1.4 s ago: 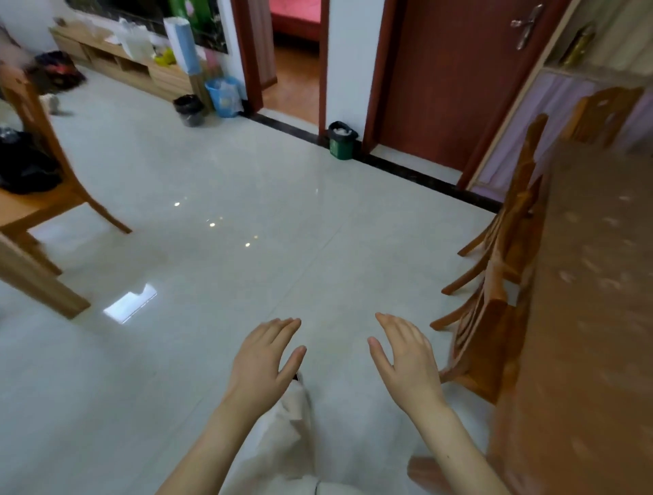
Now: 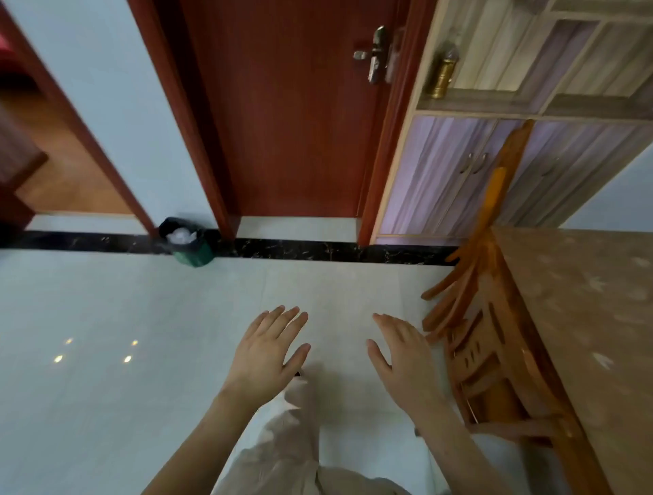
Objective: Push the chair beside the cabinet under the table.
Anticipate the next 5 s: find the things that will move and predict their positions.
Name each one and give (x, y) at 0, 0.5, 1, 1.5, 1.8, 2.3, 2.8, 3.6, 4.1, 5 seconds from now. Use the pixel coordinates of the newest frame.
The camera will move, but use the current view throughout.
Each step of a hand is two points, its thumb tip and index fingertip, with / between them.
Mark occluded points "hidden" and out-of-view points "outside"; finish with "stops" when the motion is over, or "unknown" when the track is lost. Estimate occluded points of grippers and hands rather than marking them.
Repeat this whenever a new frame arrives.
orange wooden chair: (492, 204) (492, 204) (492, 204) (492, 204) (492, 204) (513, 192) (519, 194) (546, 192) stops
left hand: (306, 343)/(304, 318) (354, 174)/(357, 170) (426, 122)/(429, 123) (471, 110)/(480, 113) (498, 117)/(513, 114) (504, 145)/(506, 149) (511, 149)/(512, 150) (542, 139)/(546, 139) (545, 136)/(549, 128) (547, 141)/(554, 128)
right hand: (370, 340)/(375, 315) (403, 201)/(414, 193) (462, 145)/(471, 141) (494, 128)/(508, 131) (503, 135)/(520, 141) (499, 151)/(499, 162) (507, 150)/(507, 159) (536, 143)/(537, 150) (526, 148)/(539, 151) (524, 151)/(540, 149)

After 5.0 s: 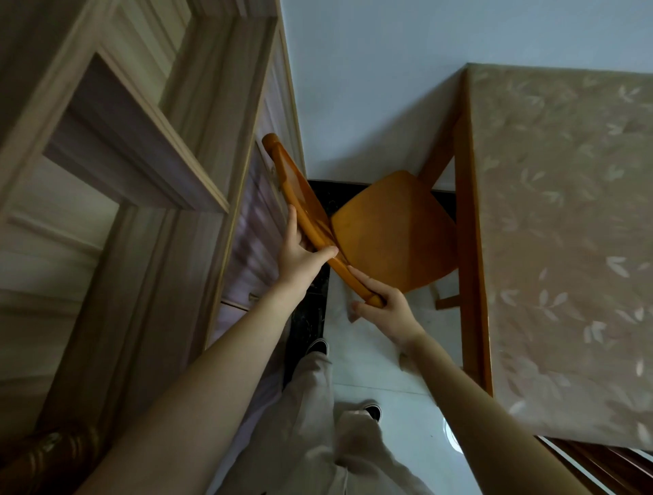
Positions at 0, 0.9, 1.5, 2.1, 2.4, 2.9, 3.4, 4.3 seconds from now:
orange wooden chair: (362, 235) (374, 231) (380, 216) (394, 204) (400, 200) (416, 194) (427, 189) (431, 189)
left hand: (338, 250)/(292, 208) (335, 216)/(307, 168) (346, 171)/(324, 124) (382, 152)/(360, 108) (394, 149)/(373, 105) (417, 142)/(398, 99) (439, 137)/(419, 94) (434, 123)/(431, 99)
right hand: (353, 305)/(351, 269) (334, 268)/(343, 237) (331, 216)/(346, 190) (369, 196)/(385, 171) (380, 193)/(395, 167) (405, 184)/(418, 159) (426, 180)/(441, 155) (451, 178)/(458, 164)

